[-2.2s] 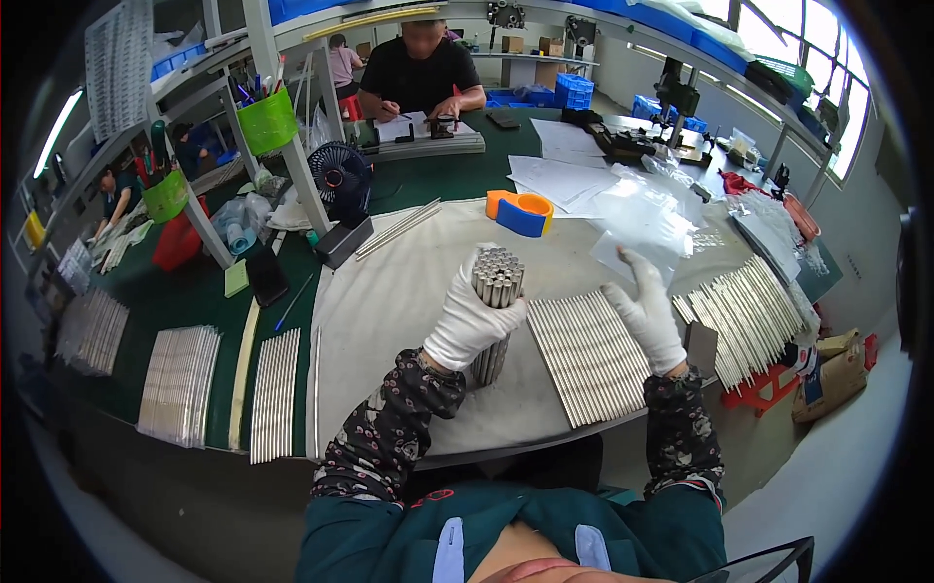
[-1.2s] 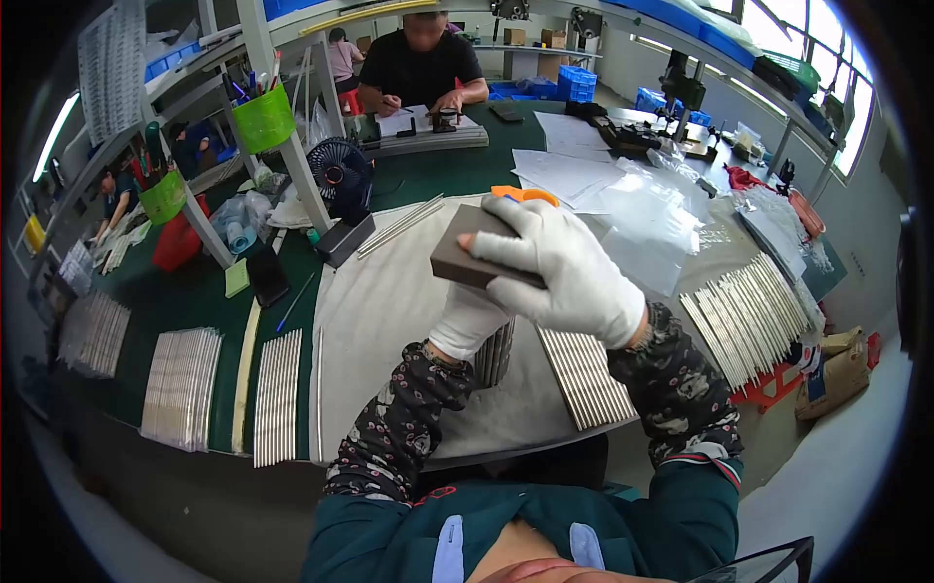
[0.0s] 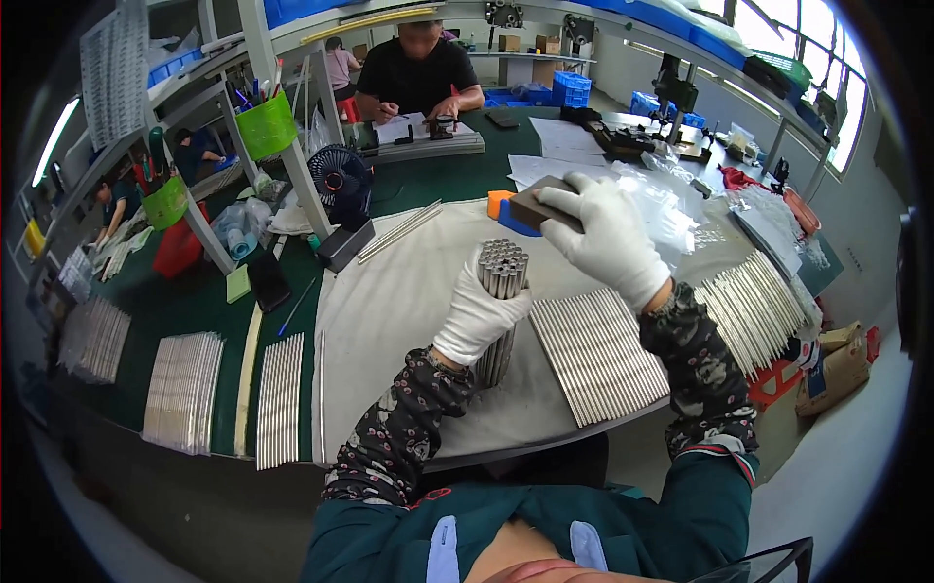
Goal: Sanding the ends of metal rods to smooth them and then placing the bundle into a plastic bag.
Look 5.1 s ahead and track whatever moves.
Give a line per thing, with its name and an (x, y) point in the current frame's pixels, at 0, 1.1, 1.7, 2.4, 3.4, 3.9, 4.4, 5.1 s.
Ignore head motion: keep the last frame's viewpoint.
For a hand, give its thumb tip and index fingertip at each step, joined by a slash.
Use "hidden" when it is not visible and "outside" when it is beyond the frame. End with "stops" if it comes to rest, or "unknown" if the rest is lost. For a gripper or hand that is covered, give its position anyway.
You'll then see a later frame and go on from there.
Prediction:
bundle of metal rods: (499, 309) (510, 308) (513, 305) (523, 297) (492, 279) (481, 273) (478, 279) (484, 292)
brown sanding block: (547, 207) (575, 271) (598, 302) (598, 302) (561, 204) (516, 163) (500, 175) (485, 220)
left hand: (531, 286)/(510, 241) (539, 289)/(525, 261) (508, 362)/(503, 314) (562, 300)/(553, 276) (519, 277)/(503, 240) (504, 268)/(488, 233) (506, 277)/(489, 239) (513, 278)/(492, 239)
right hand: (542, 231)/(528, 199) (573, 290)/(573, 268) (489, 305)/(493, 271) (486, 413)/(485, 405) (551, 249)/(557, 196) (503, 209)/(494, 175) (496, 213)/(486, 178) (520, 229)/(509, 190)

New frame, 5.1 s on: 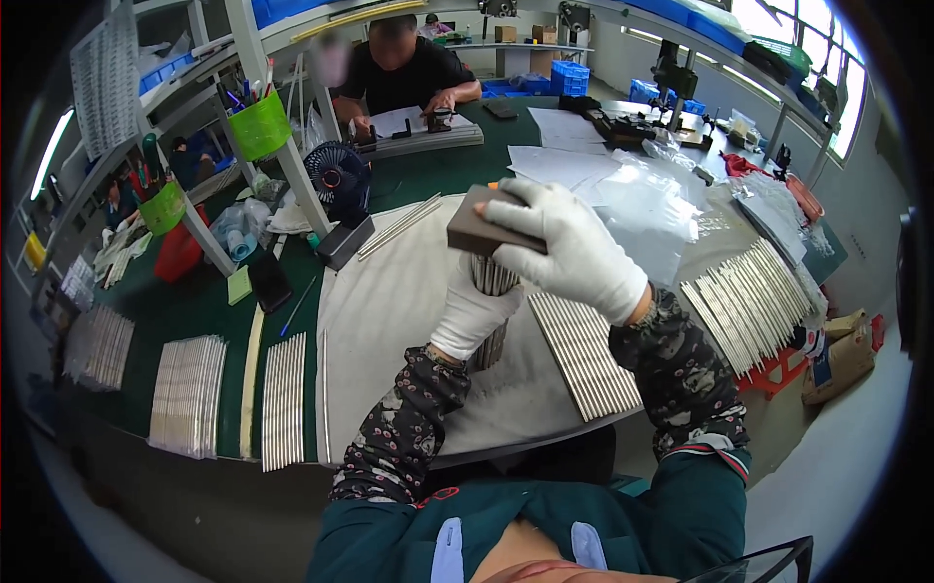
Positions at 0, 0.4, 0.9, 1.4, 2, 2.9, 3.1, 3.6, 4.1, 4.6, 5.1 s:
bundle of metal rods: (492, 296) (484, 303) (505, 307) (503, 301) (516, 299) (510, 298) (510, 299) (506, 301) (503, 303) stops
brown sanding block: (493, 224) (647, 301) (655, 314) stops
left hand: (520, 282)/(500, 243) (514, 297)/(497, 271) (535, 300)/(522, 267) (526, 278)/(512, 243) (532, 272)/(519, 240) (524, 270)/(510, 253) (522, 271)/(510, 256) (516, 270)/(505, 258) (513, 271)/(501, 260) (504, 270)/(501, 256) (503, 273)/(503, 250)
right hand: (528, 233)/(516, 194) (637, 308)/(648, 293) (509, 303)/(507, 249) (513, 272)/(507, 240) (531, 256)/(536, 239) (519, 254)/(519, 231) (520, 252)/(523, 233) (514, 255)/(508, 229) (508, 258)/(507, 237) (508, 253)/(503, 236) (500, 258)/(494, 243)

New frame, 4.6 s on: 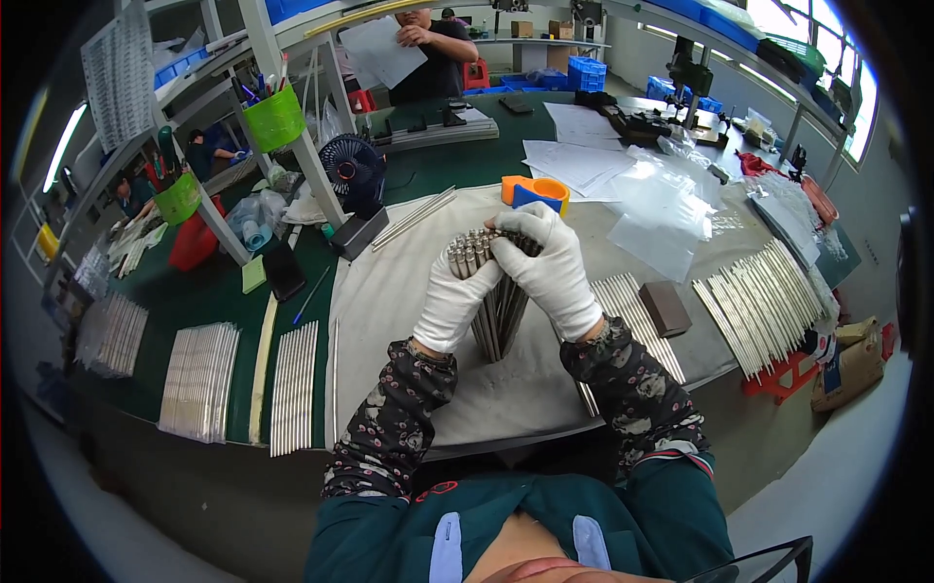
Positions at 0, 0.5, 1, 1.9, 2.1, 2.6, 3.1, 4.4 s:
bundle of metal rods: (496, 291) (490, 292) (479, 300) (482, 304) (481, 303) (487, 311) (499, 296) (475, 299)
single metal rod: hidden hidden hidden hidden hidden hidden (486, 297) (531, 369)
left hand: (499, 259)/(496, 245) (498, 262)/(498, 239) (489, 266)/(493, 243) (491, 274)/(495, 264) (492, 278)/(492, 265) (502, 281)/(497, 257) (471, 283)/(470, 281) (553, 347)/(553, 358)
right hand: (501, 242)/(496, 225) (493, 247)/(488, 233) (483, 253)/(476, 238) (480, 258)/(472, 244) (477, 259)/(470, 243) (474, 272)/(466, 248) (478, 267)/(480, 253) (464, 272)/(466, 257)

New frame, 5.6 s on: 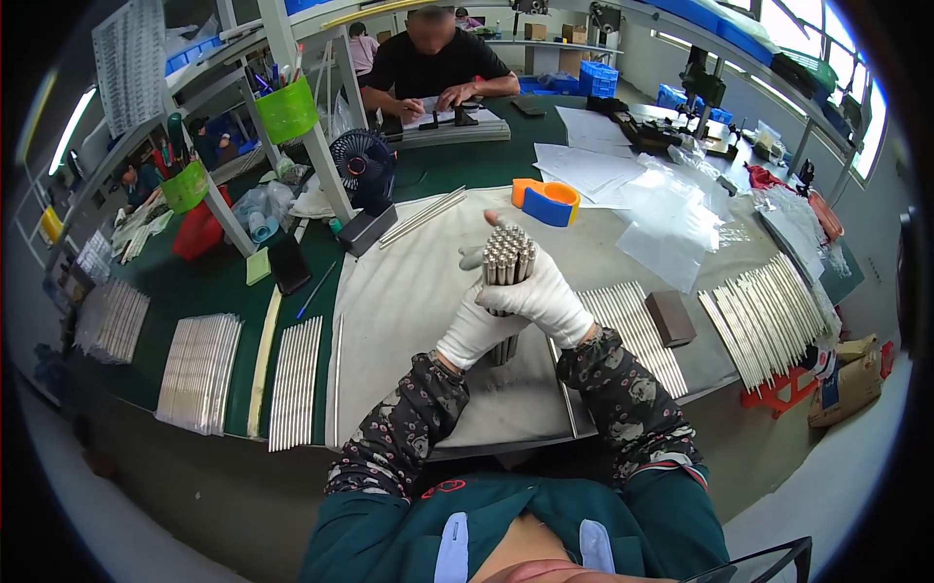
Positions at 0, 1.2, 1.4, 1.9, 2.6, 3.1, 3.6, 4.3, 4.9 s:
bundle of metal rods: (505, 291) (525, 305) (528, 310) (509, 369) (545, 302) (545, 302) (555, 299) (533, 279) (546, 313)
brown sanding block: (670, 318) (670, 318) (670, 318) (670, 318) (670, 318) (669, 313) (600, 216) (691, 326) (691, 326)
left hand: (533, 305)/(524, 263) (543, 329)/(525, 273) (550, 333)/(523, 279) (493, 356)/(523, 381) (570, 308)/(567, 290) (570, 309)/(569, 272) (580, 296)/(576, 259) (554, 285)/(546, 250) (555, 269)/(555, 269)
right hand: (480, 293)/(491, 214) (496, 316)/(503, 280) (499, 324)/(506, 288) (492, 388)/(491, 355) (554, 382)/(542, 371) (667, 327)/(689, 303) (629, 240)/(633, 201) (618, 321)/(636, 279) (548, 379)/(540, 361)

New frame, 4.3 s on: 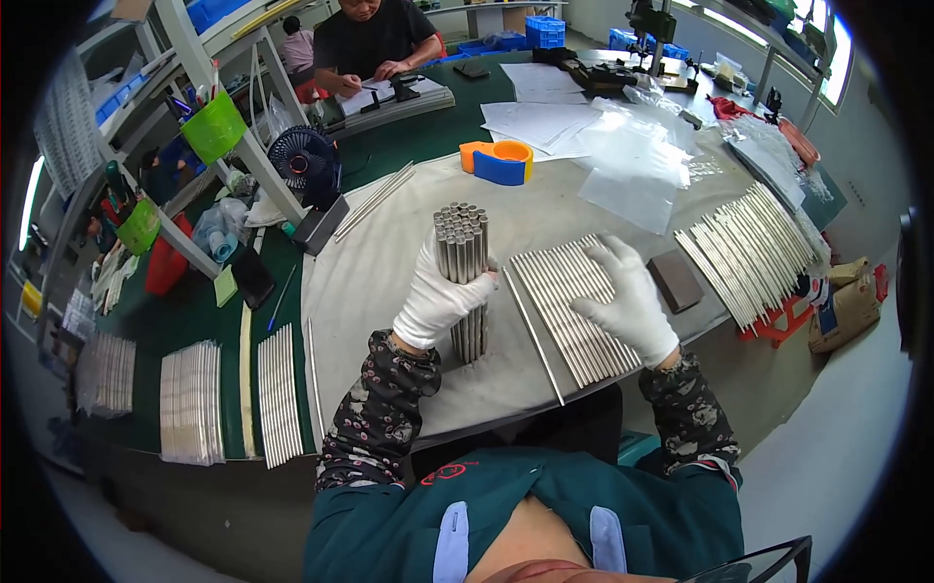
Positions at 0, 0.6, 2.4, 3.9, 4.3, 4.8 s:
bundle of metal rods: (466, 277) (453, 318) (537, 390) (503, 398) (502, 368) (453, 321)
clear plastic bag: (630, 192) (630, 192) (440, 339) (477, 356) (473, 373) (439, 348)
left hand: (491, 280)/(476, 242) (491, 261)/(493, 260) (444, 407)/(443, 406) (470, 449)/(469, 438) (432, 459)/(424, 462) (402, 441)/(389, 447)
right hand: (579, 306)/(595, 255) (499, 388)/(491, 366) (545, 482)/(519, 456) (541, 447)/(519, 438) (458, 422)/(444, 413) (415, 366)/(415, 328)

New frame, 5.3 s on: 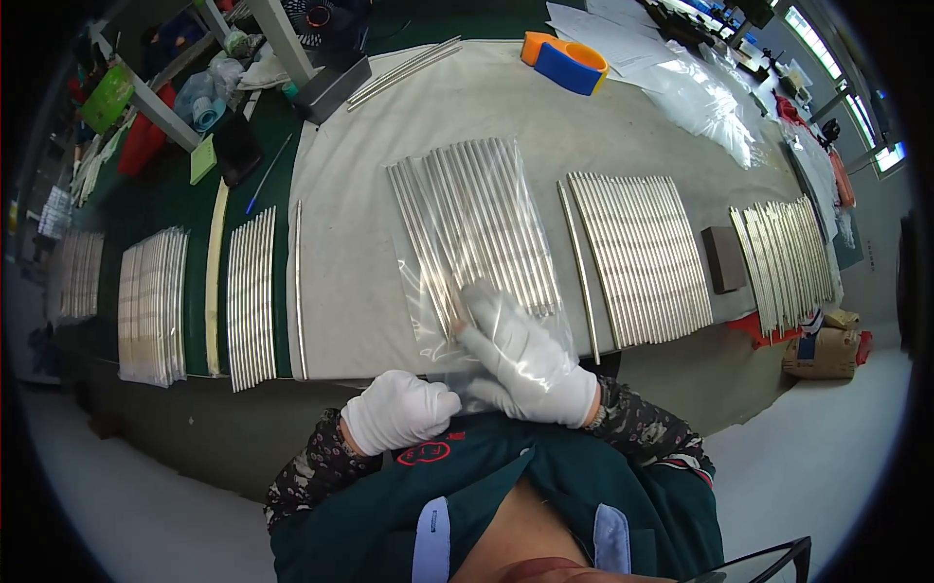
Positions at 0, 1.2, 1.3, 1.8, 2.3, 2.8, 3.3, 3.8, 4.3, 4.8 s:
bundle of metal rods: (473, 233) (470, 201) stops
brown sanding block: (724, 258) (724, 258) (724, 258) (724, 258) (724, 258) (724, 258) (756, 143) (766, 83) (802, 105) (822, 268)
clear plastic bag: (479, 270) (509, 285) stops
bundle of metal rods: (642, 257) (615, 268) (607, 276) (632, 292) (677, 174) (663, 168) (660, 155) (662, 156) (666, 165) (640, 162)
left hand: (447, 415)/(435, 415) (657, 292)/(715, 262) (650, 304)/(710, 278) (687, 343)/(731, 320) (795, 225)/(803, 173) (793, 187)/(789, 143) (780, 163)/(770, 115) (784, 166)/(772, 114) (784, 164)/(793, 130) (745, 182)/(736, 133)
right hand: (480, 376)/(472, 323) (693, 288)/(706, 280) (692, 314)/(704, 303) (753, 359)/(711, 355) (832, 237)/(835, 169) (785, 243)/(811, 207) (853, 214)/(871, 174) (833, 135)/(830, 100) (835, 158)/(834, 114) (762, 191)/(765, 128)

